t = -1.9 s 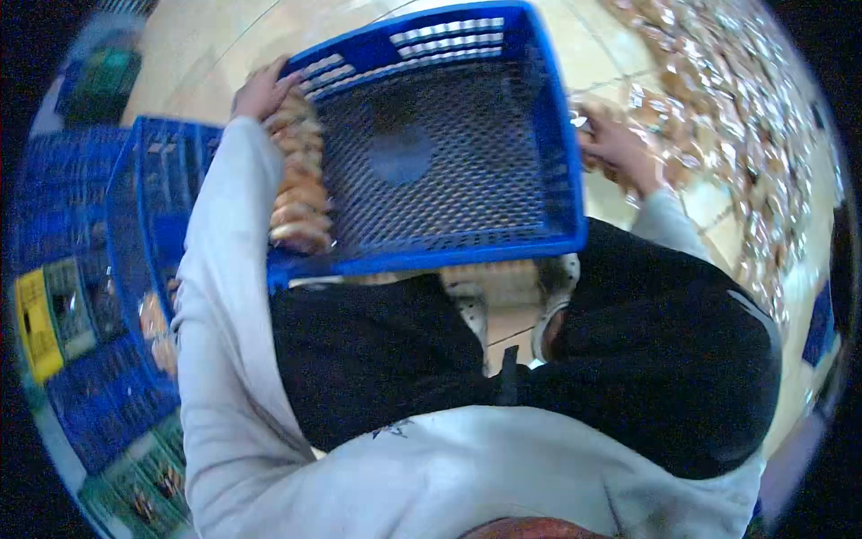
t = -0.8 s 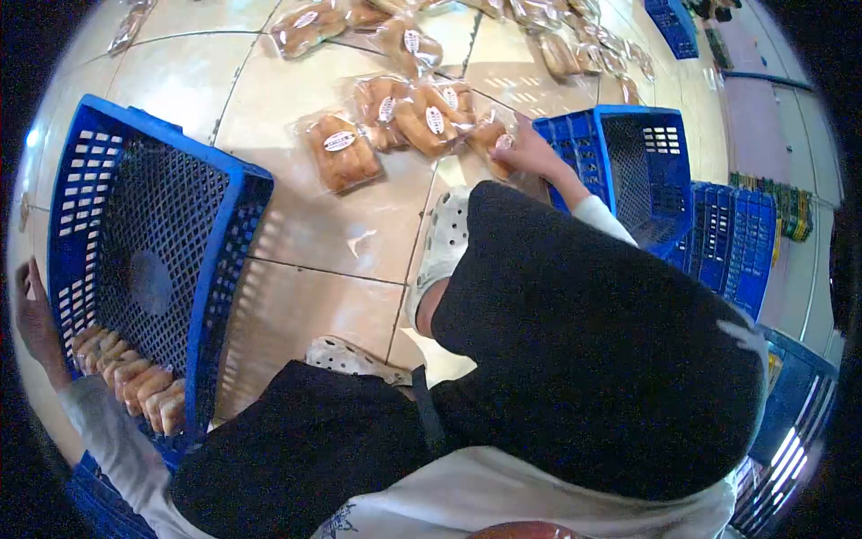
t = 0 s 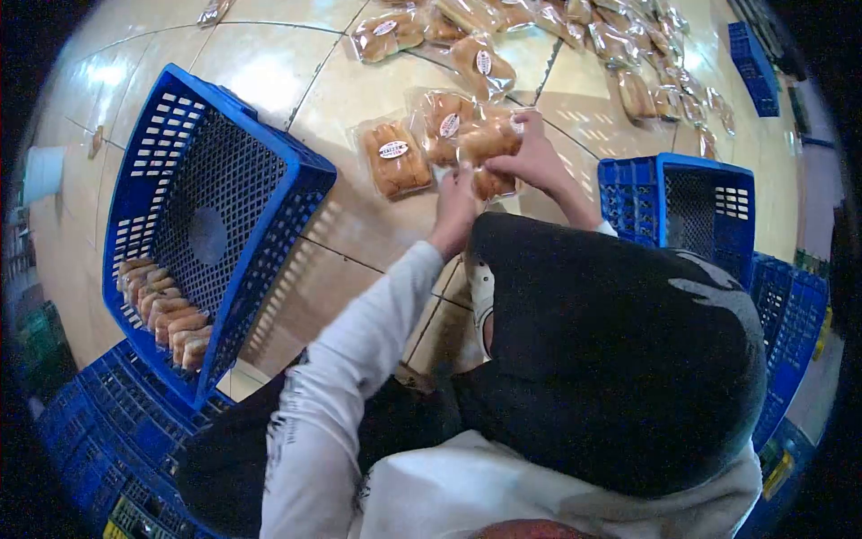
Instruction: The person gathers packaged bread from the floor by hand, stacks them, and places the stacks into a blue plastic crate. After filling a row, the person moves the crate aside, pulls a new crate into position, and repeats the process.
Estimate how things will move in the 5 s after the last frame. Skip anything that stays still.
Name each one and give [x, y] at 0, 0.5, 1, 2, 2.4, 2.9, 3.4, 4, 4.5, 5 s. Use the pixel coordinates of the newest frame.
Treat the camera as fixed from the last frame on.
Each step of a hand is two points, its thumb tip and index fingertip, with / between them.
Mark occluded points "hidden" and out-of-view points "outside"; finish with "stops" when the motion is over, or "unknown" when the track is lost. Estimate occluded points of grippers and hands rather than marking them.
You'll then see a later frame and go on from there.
stack of packaged bread: [488, 154] [399, 164] [379, 209] [429, 163] [405, 195] [430, 170] [518, 136] [506, 137] [405, 163] [435, 115]
left hand: [467, 162]/[474, 173] [381, 163]/[372, 172] [403, 231]/[365, 206] [407, 134]/[418, 132] [431, 242]/[364, 174] [446, 218]/[399, 149] [550, 141]/[534, 128] [532, 151]/[507, 139] [436, 221]/[376, 155] [432, 205]/[333, 106]
right hand: [492, 156]/[517, 124] [388, 159]/[405, 137] [391, 236]/[365, 169] [424, 164]/[452, 130] [416, 232]/[414, 135] [428, 209]/[422, 142] [550, 145]/[491, 115] [541, 152]/[496, 125] [434, 198]/[393, 119] [423, 179]/[373, 142]

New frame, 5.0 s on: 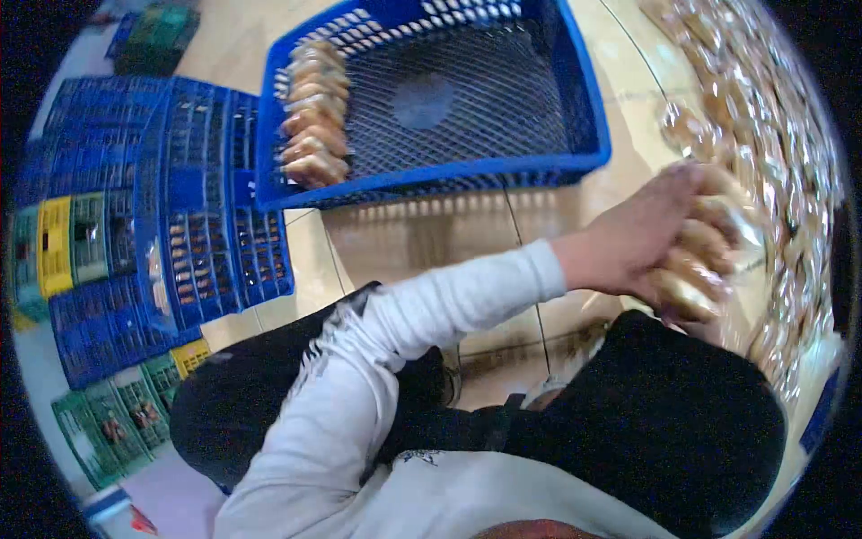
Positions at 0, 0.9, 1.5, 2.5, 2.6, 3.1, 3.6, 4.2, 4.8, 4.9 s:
stack of packaged bread: [700, 245] [345, 52] [357, 59] [361, 71] [354, 70] [356, 78] stops
stack of packaged bread: hidden hidden hidden hidden hidden [759, 173] [740, 175] [709, 251] stops
bread pack with oval label: hidden hidden hidden hidden hidden [695, 133] [671, 118] [672, 130] [639, 181] [640, 190]
bread pack with oval label: hidden hidden hidden hidden hidden [738, 101] [738, 101] [716, 94] [699, 167] [696, 181]
left hand: [668, 309]/[709, 194] [277, 58]/[319, 38] [299, 49]/[297, 32] [343, 58]/[341, 41] [336, 55]/[338, 36] [507, 135]/[528, 113] [702, 159]/[692, 128] [704, 198]/[693, 155] [671, 265]/[669, 213] [667, 274]/[671, 224]
right hand: [649, 269]/[653, 211] [327, 91]/[324, 25] [354, 96]/[351, 34] [580, 41]/[593, 42] [716, 110]/[720, 96] [719, 174]/[757, 161] [694, 190]/[716, 146] [722, 77]/[748, 85] [694, 140]/[717, 109] [694, 150]/[715, 118]

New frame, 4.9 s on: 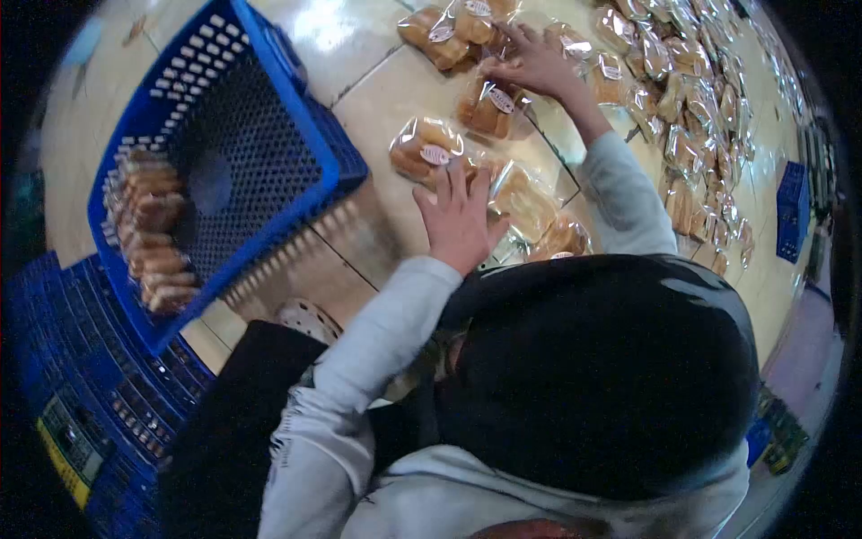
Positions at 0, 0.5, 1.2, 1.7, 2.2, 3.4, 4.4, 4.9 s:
stack of packaged bread: [523, 202] [557, 191] [583, 246] [517, 209] [440, 152] [437, 161] [549, 102] hidden
bread pack with oval label: [493, 105] [495, 198] [495, 198] hidden hidden hidden hidden hidden
left hand: [503, 219]/[481, 168] [521, 223]/[523, 206] [579, 252]/[549, 229] [523, 213]/[487, 201] [451, 179]/[442, 169] [433, 189]/[421, 122] [569, 112]/[553, 73] unknown
right hand: [488, 68]/[503, 19] [545, 205]/[574, 156] [579, 258]/[595, 253] [520, 221]/[533, 193] [461, 174]/[444, 124] [448, 186]/[460, 123] [576, 144]/[556, 126] unknown

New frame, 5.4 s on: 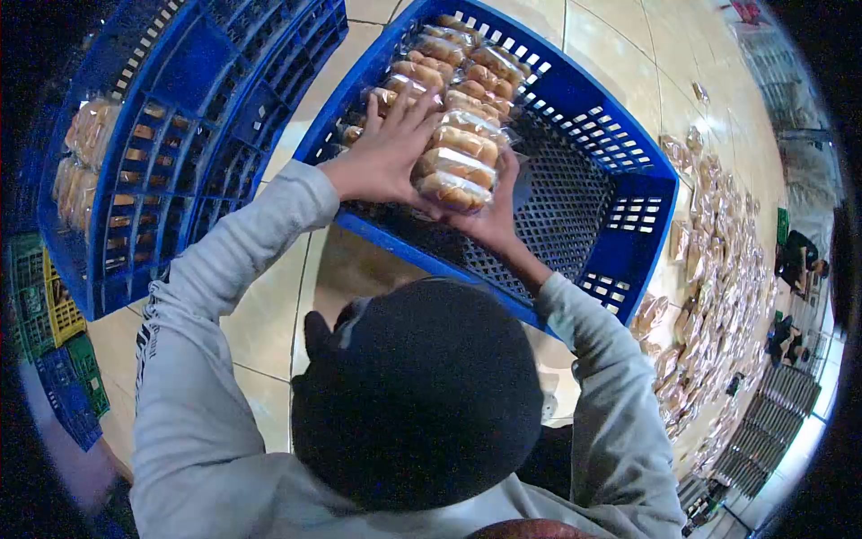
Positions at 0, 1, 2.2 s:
left hand: [433, 217]/[442, 110] [452, 188]/[472, 120] [449, 173]/[463, 112]
right hand: [438, 215]/[502, 142] [488, 150]/[450, 142] [555, 81]/[499, 72]

